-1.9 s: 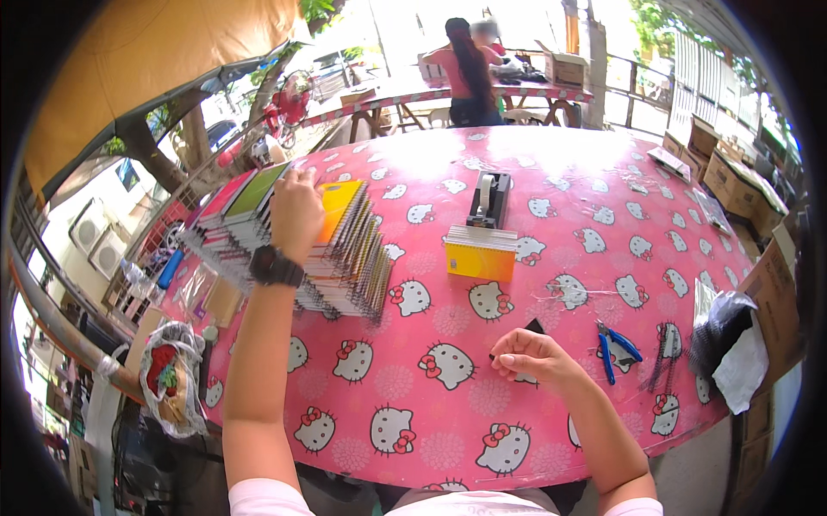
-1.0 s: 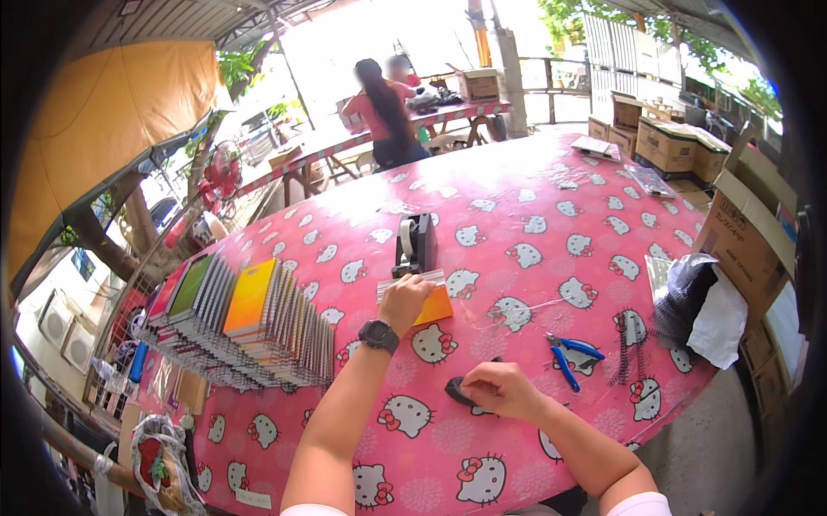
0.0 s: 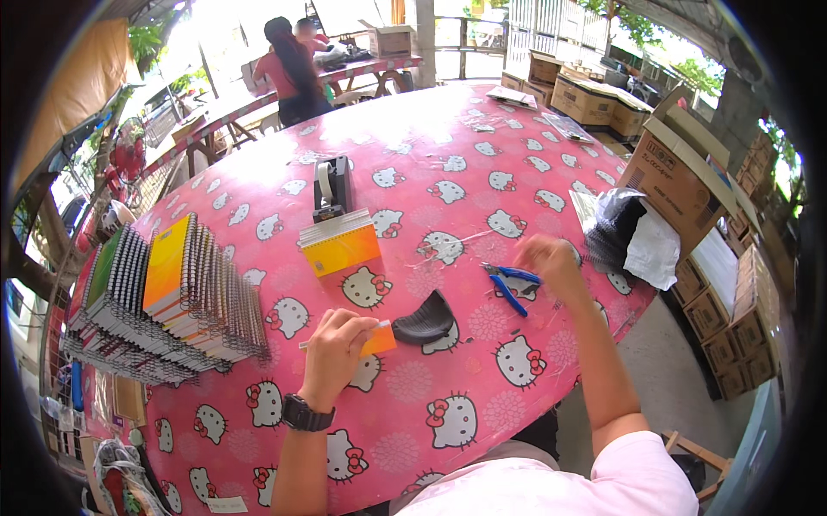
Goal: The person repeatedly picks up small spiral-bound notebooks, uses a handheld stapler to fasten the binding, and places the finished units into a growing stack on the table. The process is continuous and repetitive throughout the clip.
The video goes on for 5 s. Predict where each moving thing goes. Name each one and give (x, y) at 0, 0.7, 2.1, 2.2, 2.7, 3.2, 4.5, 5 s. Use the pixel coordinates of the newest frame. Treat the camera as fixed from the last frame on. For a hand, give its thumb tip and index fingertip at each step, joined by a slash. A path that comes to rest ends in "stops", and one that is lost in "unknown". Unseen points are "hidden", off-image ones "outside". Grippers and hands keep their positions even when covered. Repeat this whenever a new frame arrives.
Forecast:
yellow-orange notebook: (372, 341) (369, 301) (377, 330) (378, 329) (379, 330) (327, 333) (392, 342) (393, 341)
black spiral coil: hidden (575, 262) (447, 304) (447, 303) (452, 300) (450, 328) (445, 338) (439, 338)
left hand: (367, 334)/(371, 322) (360, 308)/(371, 291) (386, 323)/(379, 315) (385, 323)/(379, 316) (386, 324)/(378, 318) (402, 331)/(394, 318) (401, 337)/(390, 307) (403, 343)/(381, 289)
right hand: (523, 253)/(514, 252) (566, 257)/(567, 241) (424, 309)/(415, 301) (423, 310)/(415, 305) (426, 310)/(418, 308) (424, 298)/(418, 281) (437, 321)/(413, 320) (424, 323)/(414, 318)

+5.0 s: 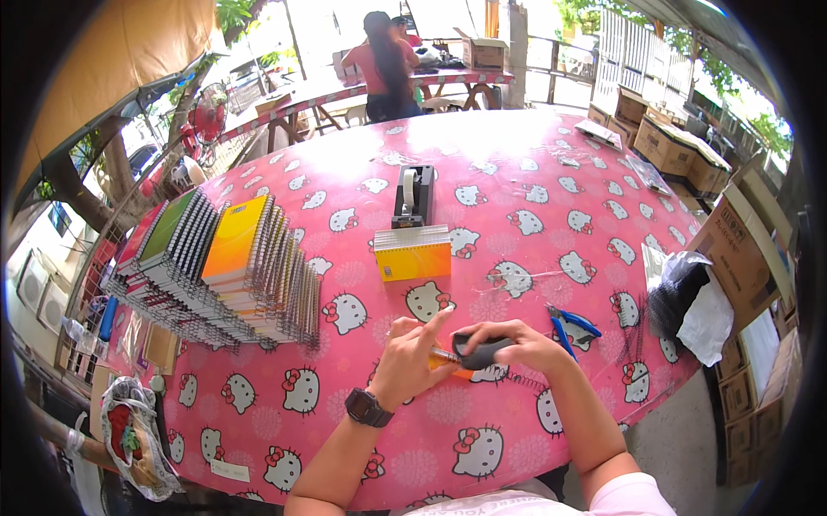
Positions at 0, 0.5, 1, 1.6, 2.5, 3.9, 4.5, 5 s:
yellow-orange notebook: (446, 364) (439, 361) (442, 371) (450, 381) (439, 326) (438, 354) (441, 359) (443, 351)
black rubber pad: (482, 351) (475, 337) (470, 343) (452, 353) hidden hidden (486, 309) (486, 309)
black spiral coil: (491, 370) (478, 368) (472, 380) (474, 383) (458, 323) (457, 342) (468, 352) (384, 298)
left hand: (454, 367)/(448, 311) (418, 351)/(403, 315) (413, 348)/(412, 329) (412, 352)/(416, 327) (408, 295)/(402, 282) (429, 308)/(418, 295) (424, 314)/(412, 302) (432, 310)/(424, 294)
right hand: (481, 354)/(472, 345) (473, 345)/(467, 334) (467, 354)/(464, 339) (458, 354)/(447, 344) (435, 299)/(435, 282) (428, 309)/(431, 304) (428, 319)/(429, 308) (432, 310)/(432, 299)

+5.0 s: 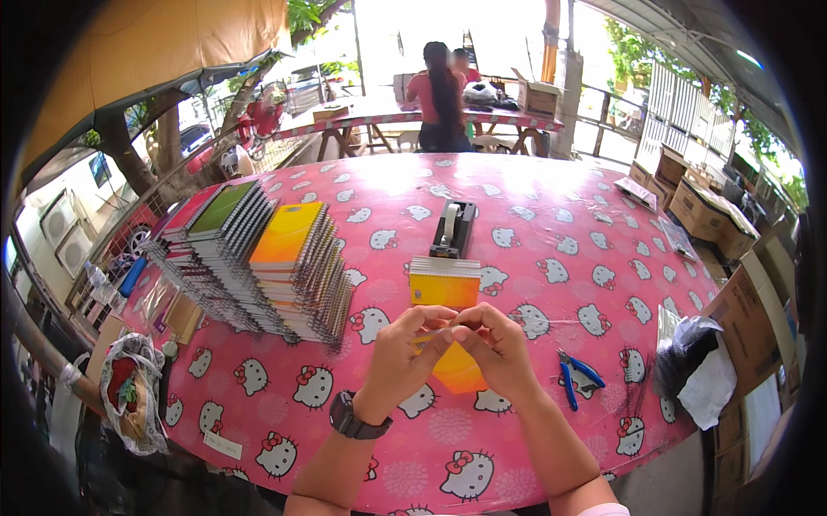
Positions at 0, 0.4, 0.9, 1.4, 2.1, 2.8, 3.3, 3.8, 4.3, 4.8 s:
yellow-orange notebook: (456, 368) (315, 213) (299, 226) (298, 215) (274, 235) stops
yellow-orange notebook: (443, 290) (443, 290) (443, 290) (443, 290) (450, 290) (443, 338) (444, 359) (446, 365) stops
black spiral coil: (413, 313) (367, 268) (326, 227) (311, 223) (295, 239) stops
black spiral coil: hidden hidden hidden hidden hidden hidden (648, 337) (489, 356) (481, 368) (495, 362)
left hand: (452, 332)/(448, 317) (280, 224)/(269, 212) (276, 243)/(269, 229) (305, 241)/(294, 233) (446, 281)/(450, 265) (430, 328)/(432, 321) (434, 352)/(435, 344) (434, 359)/(447, 349) (446, 366)/(448, 357) (449, 364)/(448, 356)
right hand: (452, 331)/(454, 322) (467, 316)/(478, 281) (467, 326)/(473, 296) (452, 338)/(452, 315) (443, 364)/(445, 353) (624, 372)/(638, 359) (641, 343)/(646, 325) (477, 354)/(478, 339) (466, 364)/(466, 354) (479, 369)/(471, 353)

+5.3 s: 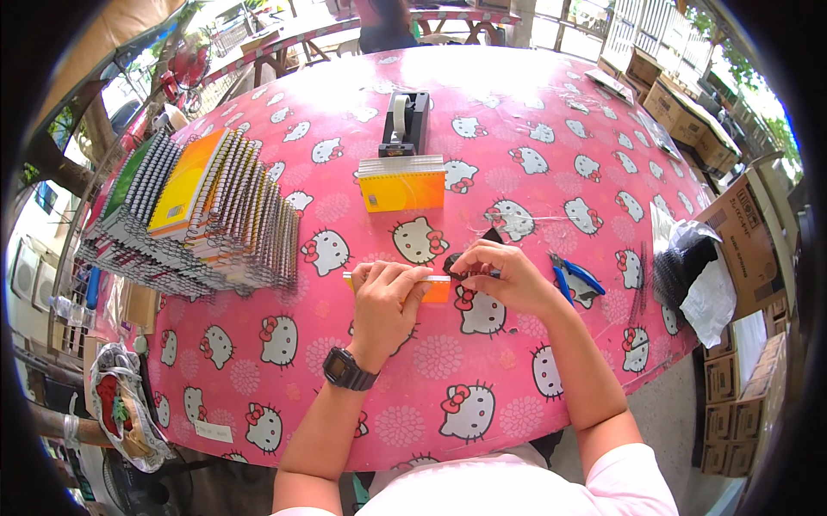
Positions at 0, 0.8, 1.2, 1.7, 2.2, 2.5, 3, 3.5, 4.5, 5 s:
yellow-orange notebook: (428, 290) (365, 289) (371, 286) (409, 303) (414, 304) (420, 304) (418, 301) (442, 301) (438, 334) (435, 341)
black rubber pad: (476, 253) (472, 263) (474, 253) (458, 302) (456, 293) (457, 283) (451, 278) (454, 269) (439, 309) (439, 309)
black spiral coil: (483, 275) (486, 329) (489, 341) (466, 316) (470, 318) (459, 303) (436, 300) (450, 291) hidden hidden
left hand: (424, 282)/(425, 272) (448, 300)/(438, 287) (442, 308)/(437, 290) (421, 303)/(407, 289) (427, 305)/(409, 248) (435, 307)/(411, 245) (387, 278)/(385, 255) (401, 277)/(402, 259) (426, 305)/(422, 290) (429, 303)/(416, 298)
right hand: (467, 286)/(456, 272) (473, 281)/(470, 251) (475, 286)/(474, 251) (469, 302)/(456, 293) (456, 295)/(450, 281) (455, 292)/(448, 282) (451, 284)/(446, 273) (456, 275)/(457, 265) (424, 313)/(437, 288) (431, 301)/(434, 292)

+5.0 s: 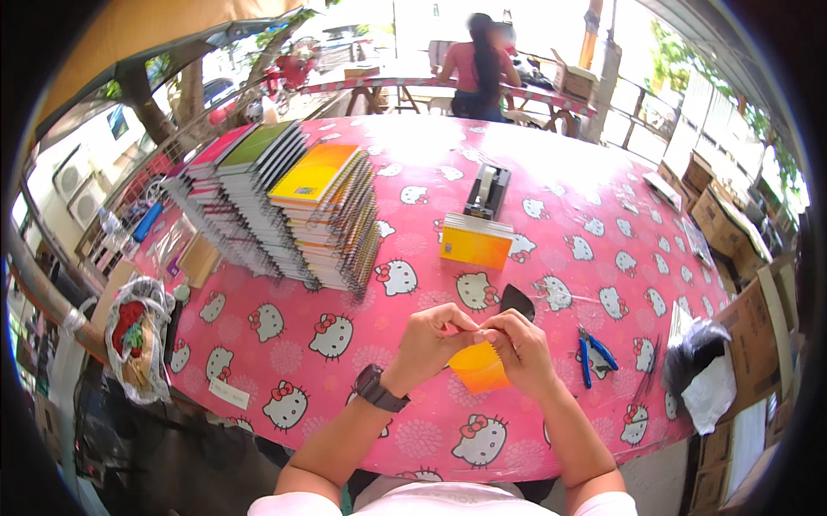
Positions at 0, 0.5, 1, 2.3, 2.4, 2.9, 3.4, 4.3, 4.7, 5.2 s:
yellow-orange notebook: (479, 366) (385, 182) (322, 168) stops
yellow-orange notebook: (474, 248) (474, 248) (474, 248) (463, 350) (470, 347) (477, 338) (477, 327) (477, 312) (477, 317) (423, 307)
black rubber pad: (517, 302) (517, 302) (522, 312) (512, 337) stops
black spiral coil: hidden (420, 202) (347, 173) stops
black spiral coil: hidden hidden hidden hidden hidden (648, 350) (627, 313) (522, 304) (519, 310) (508, 326)
left hand: (483, 335)/(473, 330) (348, 168)/(350, 163) (460, 202)/(469, 187) (452, 342)/(458, 338) (457, 339)/(463, 334) (471, 329)/(480, 324) (469, 319)/(481, 314) (469, 307)/(478, 299) (470, 309)/(477, 303) (488, 328)/(491, 313)
right hand: (487, 332)/(490, 327) (518, 296)/(509, 278) (523, 331)/(523, 320) (641, 358)/(651, 353) (638, 361)/(651, 355) (648, 359)/(657, 345) (629, 318)/(616, 273) (513, 311)/(511, 299) (509, 314)/(506, 303) (504, 322)/(502, 311)

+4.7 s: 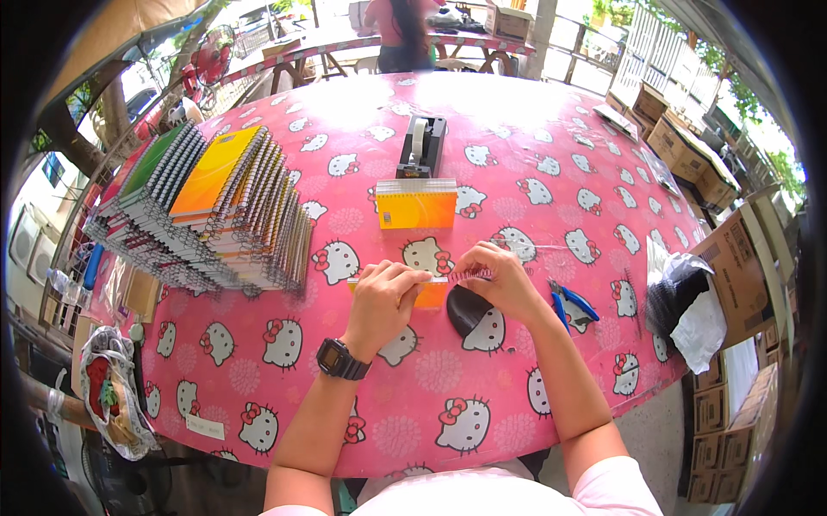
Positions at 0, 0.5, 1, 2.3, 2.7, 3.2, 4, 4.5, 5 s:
yellow-orange notebook: (426, 294) (362, 297) (367, 296) (425, 308) (424, 306) (423, 304) (429, 307) (437, 317) (446, 308)
black rubber pad: (467, 310) (467, 310) (496, 277) (473, 292) (465, 289) (456, 289) (457, 281) (448, 284) (448, 278)
black spiral coil: (474, 275) (466, 294) (479, 294) (472, 314) (477, 323) (456, 312) (453, 304) (442, 315) (448, 301)
left hand: (418, 284)/(425, 276) (442, 302)/(443, 285) (450, 300)/(444, 289) (432, 306)/(425, 298) (433, 309)/(431, 268) (431, 309)/(418, 271) (398, 287)/(391, 273) (400, 285)/(401, 265) (405, 287)/(407, 269)
right hand: (463, 281)/(458, 269) (460, 291)/(455, 278) (511, 269)/(520, 255) (480, 299)/(463, 291) (471, 296)/(460, 290) (459, 290)/(453, 287) (460, 279)/(447, 281) (459, 280)/(456, 279) (462, 271)/(456, 276)

